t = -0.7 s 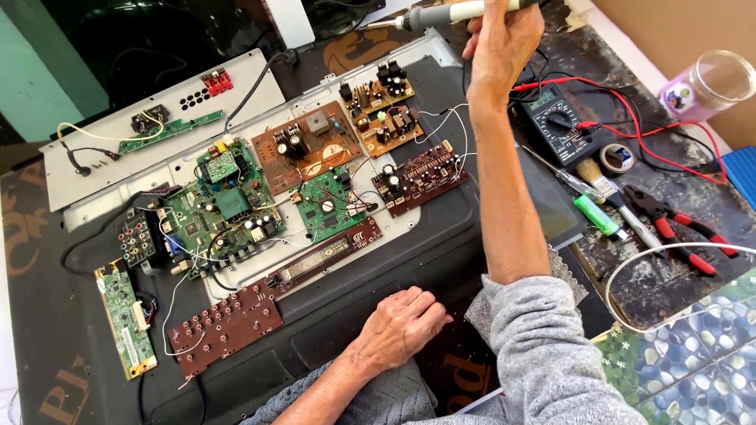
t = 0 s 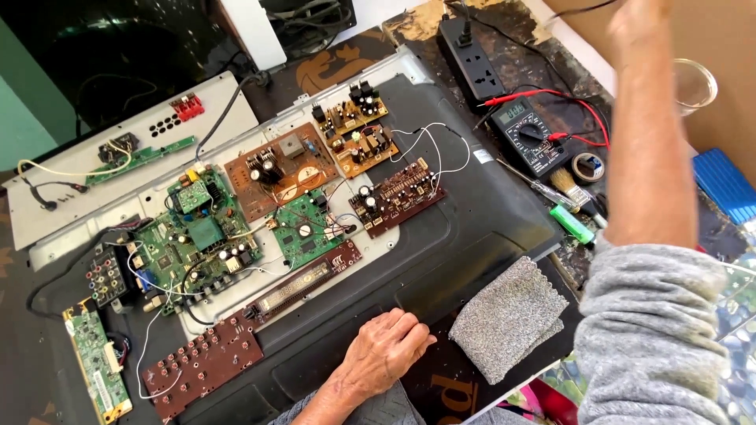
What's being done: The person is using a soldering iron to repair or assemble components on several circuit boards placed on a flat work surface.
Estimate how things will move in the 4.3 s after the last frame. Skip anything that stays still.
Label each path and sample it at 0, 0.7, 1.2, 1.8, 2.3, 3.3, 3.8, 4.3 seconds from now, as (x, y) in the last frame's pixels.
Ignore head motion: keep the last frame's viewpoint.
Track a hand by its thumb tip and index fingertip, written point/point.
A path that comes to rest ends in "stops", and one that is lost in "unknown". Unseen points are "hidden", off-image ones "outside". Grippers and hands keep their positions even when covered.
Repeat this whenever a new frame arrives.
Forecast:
soldering iron with gray and white handle: (464, 43) (492, 51) (494, 51) (495, 54) (497, 56) (497, 56) hidden hidden
left hand: (435, 333)/(415, 341) (435, 337)/(417, 342) (434, 337)/(416, 342) (435, 333)/(417, 341) (439, 335)/(418, 344) (440, 330)/(419, 340) (433, 330)/(423, 339) (432, 334)/(441, 340)

